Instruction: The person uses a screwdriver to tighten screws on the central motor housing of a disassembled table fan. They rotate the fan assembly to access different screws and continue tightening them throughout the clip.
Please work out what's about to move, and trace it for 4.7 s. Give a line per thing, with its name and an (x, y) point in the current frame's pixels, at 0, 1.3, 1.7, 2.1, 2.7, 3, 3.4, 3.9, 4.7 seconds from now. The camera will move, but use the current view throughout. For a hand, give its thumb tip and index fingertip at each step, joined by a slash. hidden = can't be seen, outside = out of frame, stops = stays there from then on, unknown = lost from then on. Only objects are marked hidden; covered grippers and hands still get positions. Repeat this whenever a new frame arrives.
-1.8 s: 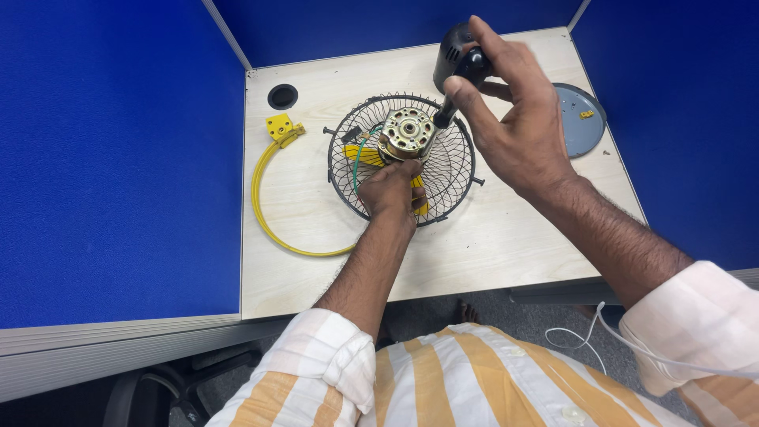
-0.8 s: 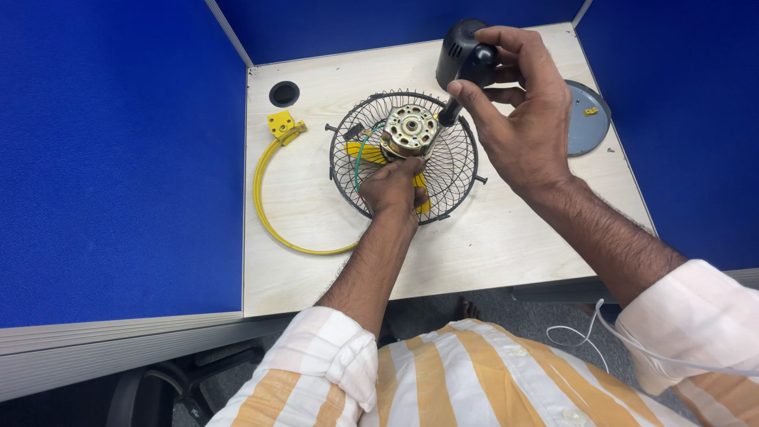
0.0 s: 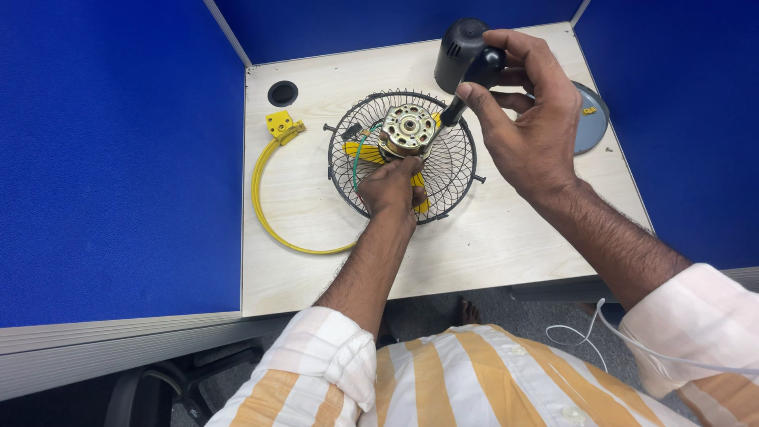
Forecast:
right hand: (469, 85)/(488, 40) (463, 101)/(476, 63) (461, 101)/(477, 67) (445, 96)/(460, 54) (477, 81)/(493, 27) (462, 90)/(475, 44) (472, 74)/(484, 23) (468, 88)/(480, 30) (487, 85)/(494, 33)

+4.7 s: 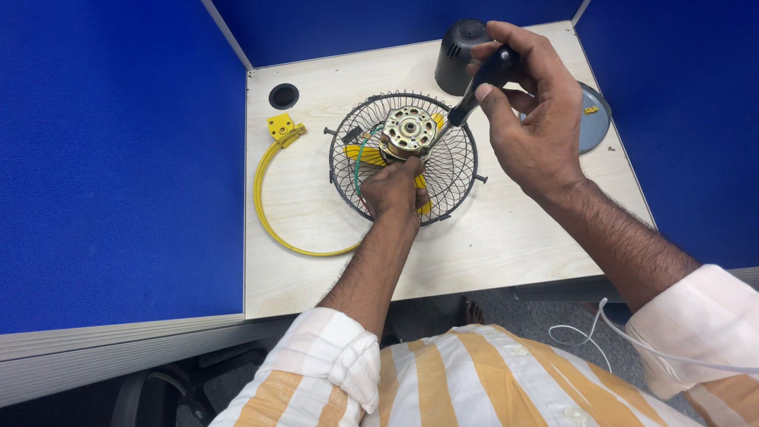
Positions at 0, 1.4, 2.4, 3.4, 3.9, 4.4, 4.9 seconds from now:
black-handled screwdriver: (466, 106) (521, 137) (504, 149) (500, 124) stops
left hand: (421, 162)/(417, 166) (394, 165)/(383, 146) (421, 160)/(422, 157) (419, 165)/(411, 144) (419, 162)/(411, 146) (421, 164)/(414, 155) (421, 162)/(413, 153)
right hand: (488, 87)/(494, 35) (558, 115)/(582, 76) (539, 124)/(554, 98) (539, 108)/(559, 86) stops

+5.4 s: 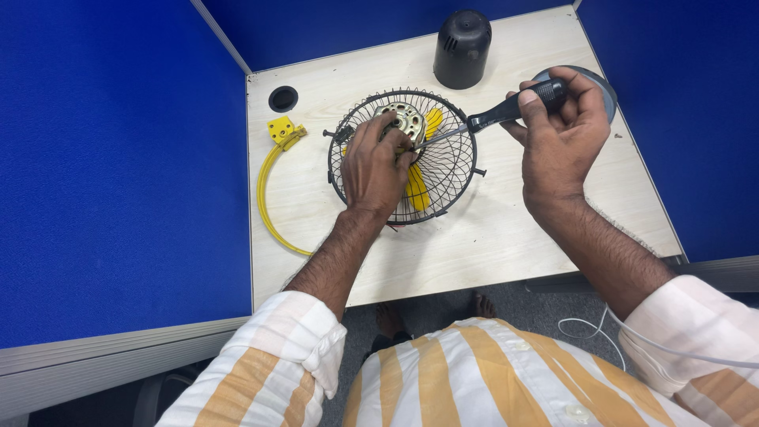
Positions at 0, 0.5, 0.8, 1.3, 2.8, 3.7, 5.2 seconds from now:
black-handled screwdriver: (491, 116) (510, 115) (505, 125) (538, 139) (515, 163) (500, 169) (472, 144)
fan motor assembly with wire guard and yellow blades: (403, 151) (402, 150) (406, 150) (406, 142) (398, 145) (388, 162) (373, 162)
left hand: (412, 158)/(406, 151) (403, 151)/(400, 142) (406, 140)/(403, 134) (464, 98)/(461, 93) (418, 177)/(405, 170) (398, 190)/(400, 194) (380, 179)/(364, 161)
right hand: (532, 96)/(552, 72) (557, 99)/(579, 78) (551, 112)/(567, 96) (589, 139)/(586, 140) (565, 163)/(561, 175) (550, 166)/(545, 177) (524, 127)/(543, 117)

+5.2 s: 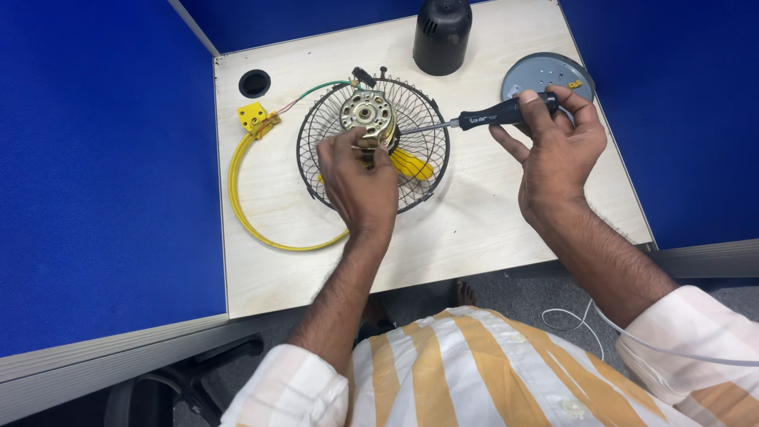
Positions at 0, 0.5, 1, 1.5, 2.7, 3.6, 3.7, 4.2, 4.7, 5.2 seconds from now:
black-handled screwdriver: (477, 119) (452, 111) (435, 109) (430, 114) (415, 114) (386, 105) (386, 108) (388, 108) (392, 99) (393, 96)
left hand: (379, 158)/(362, 139) (365, 162)/(363, 153) (367, 165)/(357, 161) (373, 153)/(363, 156) (373, 155)/(369, 154) (379, 158)/(375, 157) (380, 159)/(377, 160) (385, 158)/(383, 161) stops
right hand: (531, 100)/(549, 89) (489, 89)/(509, 71) (466, 86)/(487, 59) (458, 91)/(477, 62) (424, 103)/(439, 65) (378, 90)/(375, 37) (381, 89)/(373, 38) (384, 92)/(369, 38) (385, 81)/(373, 30) (375, 77)/(370, 28)

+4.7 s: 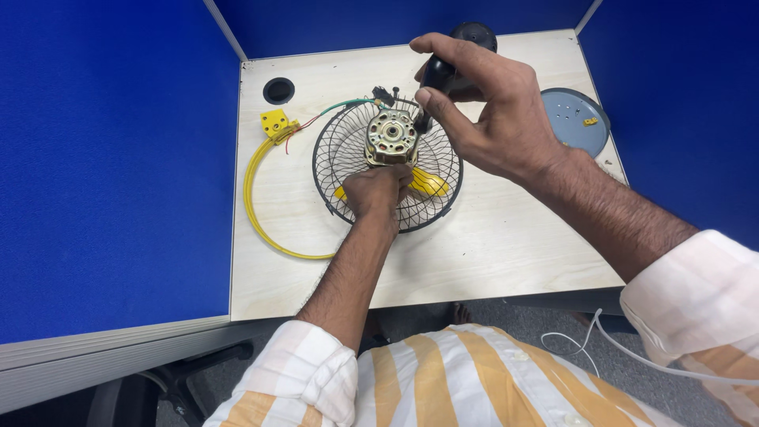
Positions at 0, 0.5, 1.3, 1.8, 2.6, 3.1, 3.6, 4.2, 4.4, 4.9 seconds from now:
left hand: (409, 165)/(404, 169) (408, 172)/(403, 172) (393, 169)/(389, 167) (396, 164)/(381, 164) (397, 166)/(384, 166) (397, 166)/(386, 166) (398, 168)/(389, 165) stops
right hand: (422, 94)/(417, 47) (411, 90)/(413, 44) (410, 94)/(411, 44) (415, 93)/(421, 45) (431, 93)/(417, 44) (434, 90)/(426, 31) (415, 99)/(419, 50) (415, 91)/(423, 46) (419, 91)/(412, 43) (429, 94)/(411, 47)

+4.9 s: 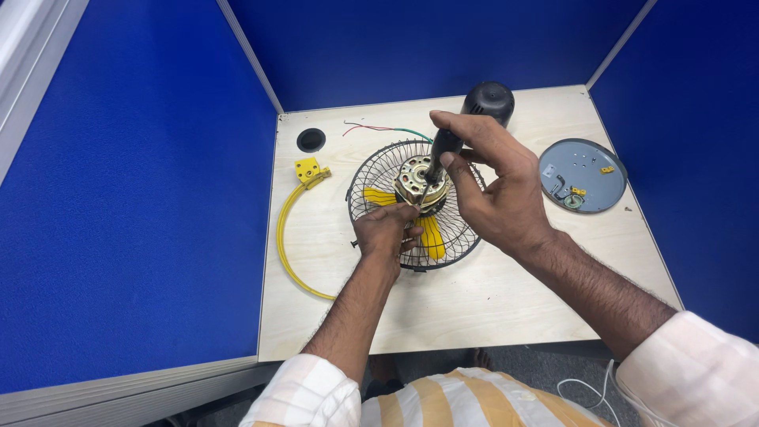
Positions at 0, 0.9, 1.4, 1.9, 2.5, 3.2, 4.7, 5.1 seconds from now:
right hand: (449, 156)/(434, 118) (437, 147)/(438, 112) (435, 140)/(438, 104) (441, 144)/(440, 104) (436, 158)/(432, 113) (436, 149)/(433, 107) (448, 153)/(446, 112) (436, 154)/(442, 122)

